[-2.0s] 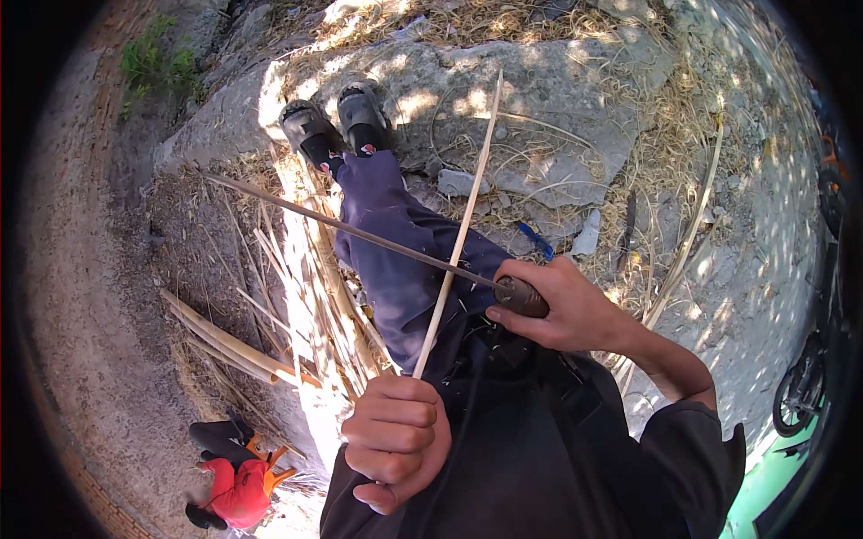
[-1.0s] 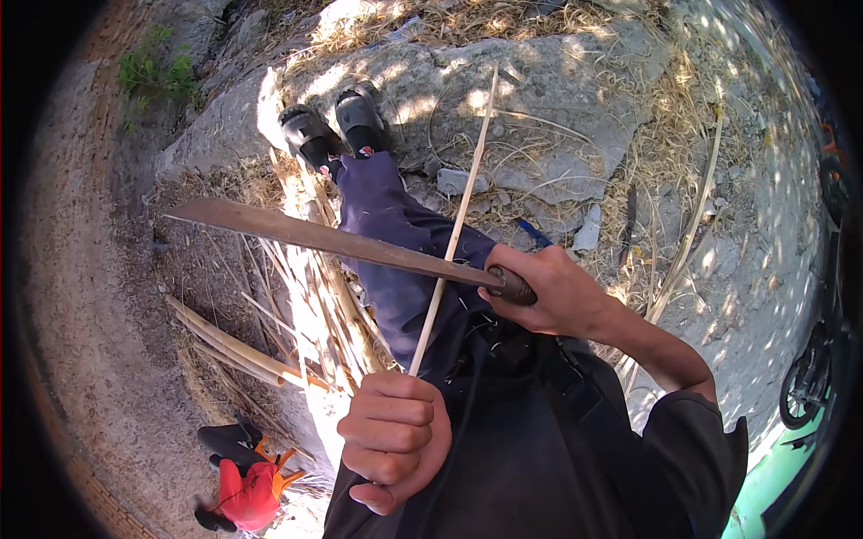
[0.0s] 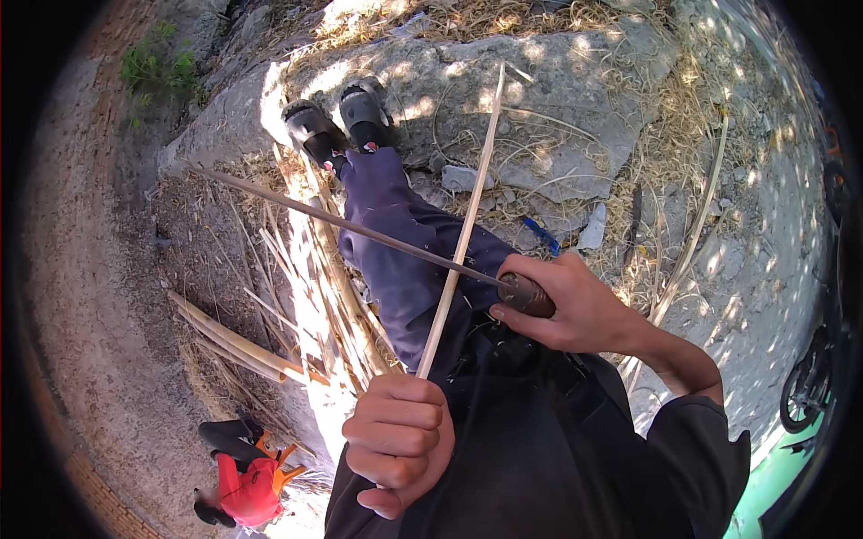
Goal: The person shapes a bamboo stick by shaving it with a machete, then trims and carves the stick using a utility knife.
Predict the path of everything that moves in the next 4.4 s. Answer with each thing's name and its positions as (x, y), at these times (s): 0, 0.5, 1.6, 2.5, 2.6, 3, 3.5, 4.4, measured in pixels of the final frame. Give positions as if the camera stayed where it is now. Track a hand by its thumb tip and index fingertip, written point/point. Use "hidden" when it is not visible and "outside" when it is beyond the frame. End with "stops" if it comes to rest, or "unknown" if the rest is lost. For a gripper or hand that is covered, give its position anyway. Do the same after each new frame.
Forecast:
machete with a dark handle: (384, 240) (390, 182) (377, 161) (345, 211) (363, 194) (373, 190) (382, 195) (369, 235)
tapered bamboo stick: (458, 259) (456, 255) (445, 225) (428, 227) (428, 225) (434, 231) (447, 236) (469, 243)
left hand: (358, 505)/(416, 454) (433, 529)/(418, 452) (279, 480)/(397, 422) (258, 450)/(355, 413) (263, 454)/(361, 413) (284, 469)/(393, 415) unknown
right hand: (497, 315)/(509, 295) (487, 294)/(504, 274) (471, 295)/(488, 274) (467, 297)/(481, 273) (469, 291)/(484, 268) (481, 289)/(490, 265) (481, 299)/(496, 284) (511, 286)/(524, 264)

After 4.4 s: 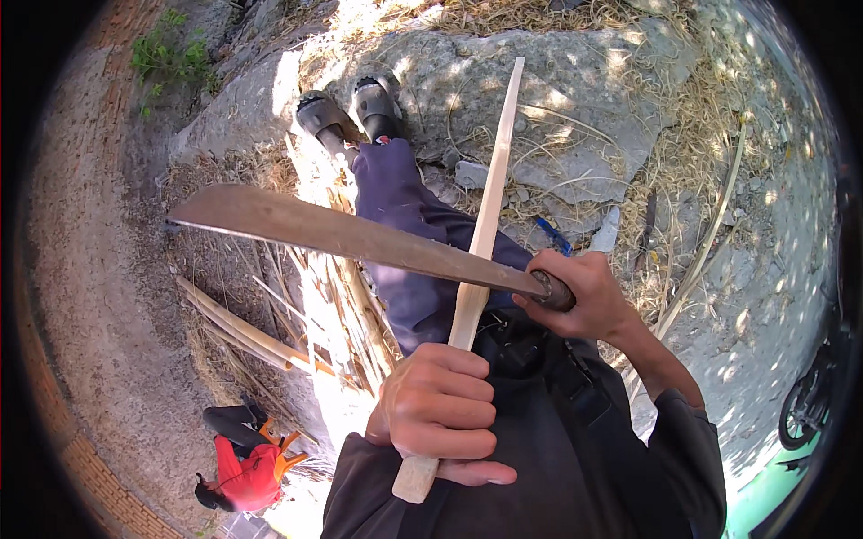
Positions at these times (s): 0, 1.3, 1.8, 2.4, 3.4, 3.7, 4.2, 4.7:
machete with a dark handle: (378, 243) (391, 161) (388, 167) (384, 138) (394, 153) (359, 226) (353, 266) (372, 203)
tapered bamboo stick: (479, 259) (452, 245) (431, 240) (425, 233) (454, 242) (471, 242) stops
left hand: (510, 470)/(448, 432) (310, 452)/(414, 413) (272, 428)/(368, 403) (262, 415)/(356, 395) (479, 462)/(410, 406) (477, 491)/(442, 410) (451, 499)/(442, 410) (420, 494)/(442, 408)
right hand: (520, 299)/(534, 277) (508, 309)/(520, 293) (480, 301)/(498, 292) (482, 295)/(498, 280) (514, 278)/(536, 268) (507, 296)/(523, 282) (507, 305)/(513, 277) (496, 290)/(504, 264)

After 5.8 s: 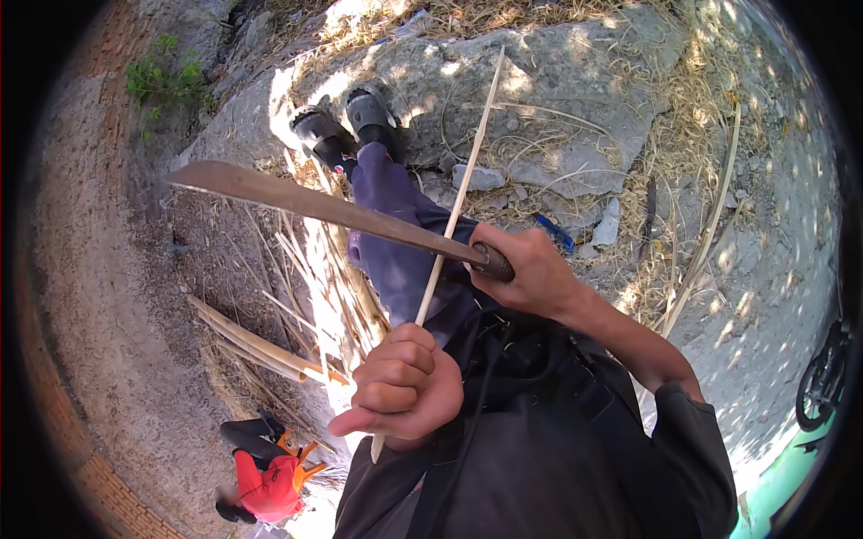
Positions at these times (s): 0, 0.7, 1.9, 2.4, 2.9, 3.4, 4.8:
machete with a dark handle: (351, 216) (357, 216) (368, 250) (379, 207) (375, 207) (424, 115) (443, 48)
tapered bamboo stick: (446, 237) hidden (467, 241) (463, 242) (458, 245) (452, 232) (353, 125)
right hand: (473, 282)/(477, 257) (470, 284)/(477, 258) (501, 275)/(510, 261) (502, 258)/(511, 241) (493, 246)/(501, 225) (499, 180)/(508, 170) (489, 129)/(500, 120)

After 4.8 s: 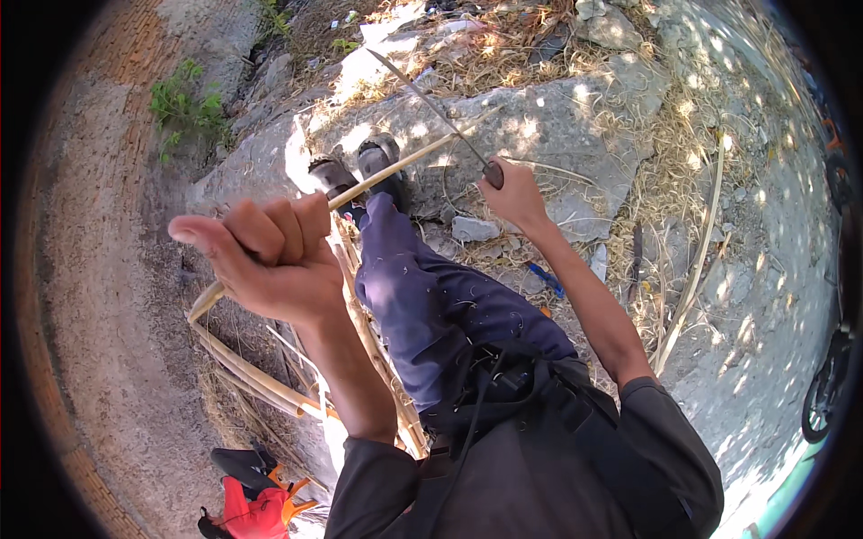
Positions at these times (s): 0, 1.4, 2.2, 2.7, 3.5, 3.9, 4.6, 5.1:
machete with a dark handle: (438, 113) (415, 159) (391, 182) (409, 167) (481, 163) (372, 236) (393, 204) (424, 169)
tapered bamboo stick: (367, 183) (395, 242) (387, 239) (353, 224) (334, 192) (373, 239) (378, 235) (300, 230)
left hand: (169, 241)/(258, 269) (255, 373)/(325, 370) (245, 364)/(313, 363) (221, 310)/(279, 327) (228, 239)/(268, 263) (364, 334)/(357, 331) (310, 303)/(350, 322) (120, 277)/(204, 305)
right hand: (477, 185)/(486, 176) (474, 222)/(479, 209) (466, 220)/(471, 207) (468, 210)/(476, 205) (504, 227)/(515, 239) (461, 272)/(472, 260) (473, 236)/(478, 222) (484, 266)/(482, 265)

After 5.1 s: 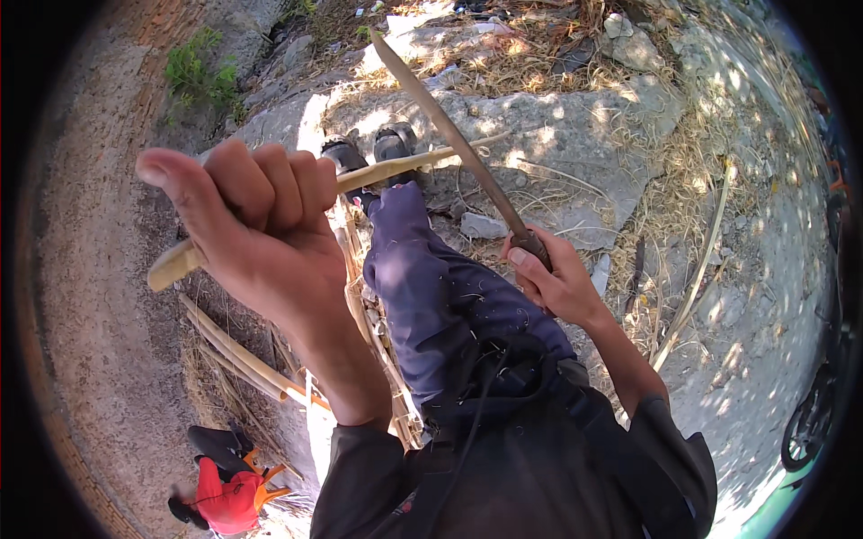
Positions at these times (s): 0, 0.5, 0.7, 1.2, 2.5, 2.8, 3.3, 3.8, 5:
machete with a dark handle: (465, 151) (511, 143) (487, 139) (455, 188) (458, 183) (405, 219) (440, 200) (443, 197) (530, 170)
tapered bamboo stick: (364, 175) (434, 104) (440, 105) (444, 204) (457, 238) (448, 253) (461, 237) (441, 233) (438, 200)
left hand: (140, 195)/(235, 243) outside/(297, 50) outside/(303, 54) (174, 188)/(285, 262) (194, 310)/(311, 338) (193, 341)/(320, 357) (195, 321)/(312, 346) (179, 293)/(283, 331) (182, 202)/(262, 266)
right hand: (513, 252)/(509, 252) (552, 246)/(531, 259) (541, 241)/(517, 257) (525, 278)/(532, 280) (517, 261)/(527, 256) (505, 290)/(517, 277) (512, 276)/(527, 269) (514, 262)/(523, 252) (547, 228)/(554, 229)

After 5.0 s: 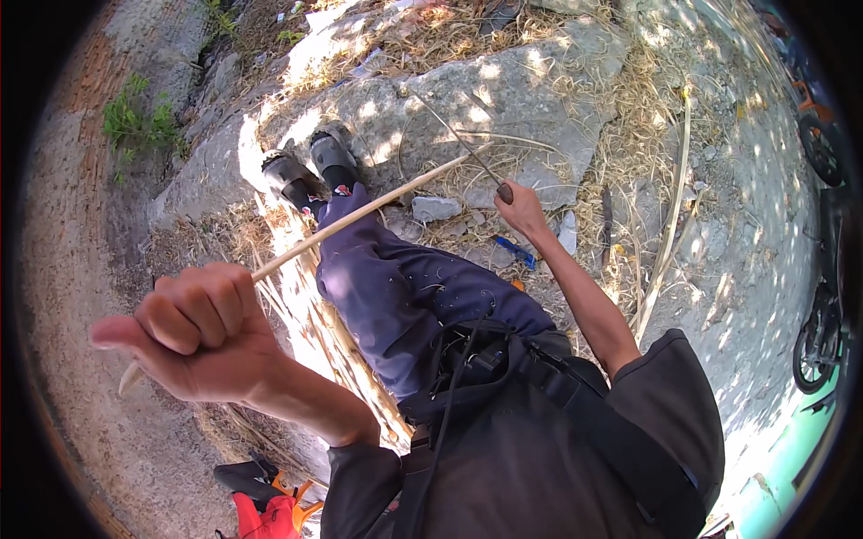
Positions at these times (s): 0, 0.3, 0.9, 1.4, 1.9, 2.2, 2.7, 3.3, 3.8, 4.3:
machete with a dark handle: (462, 143) (412, 154) (505, 159) (488, 164) (323, 223) (322, 224) (309, 245) (323, 226) (375, 192) (316, 252)
tapered bamboo stick: (321, 234) (289, 233) (302, 210) (289, 213) (298, 241) (303, 250) (316, 266) (321, 263) (334, 266) (333, 271)
left hand: (98, 333)/(179, 357) (91, 311)/(152, 340) (96, 278)/(155, 305) (92, 295)/(145, 302) (113, 356)/(167, 343) (119, 373)/(180, 362) (132, 408)/(201, 388) (135, 406)/(204, 384) (140, 419)/(212, 399) (146, 422)/(223, 407)
right hand: (493, 198)/(502, 198) (464, 205)/(474, 203) (517, 203)/(524, 201) (500, 213)/(513, 221) (406, 277)/(430, 261) (415, 272)/(437, 273) (419, 285)/(441, 284) (417, 278)/(442, 271) (445, 241)/(463, 245) (416, 302)/(436, 287)

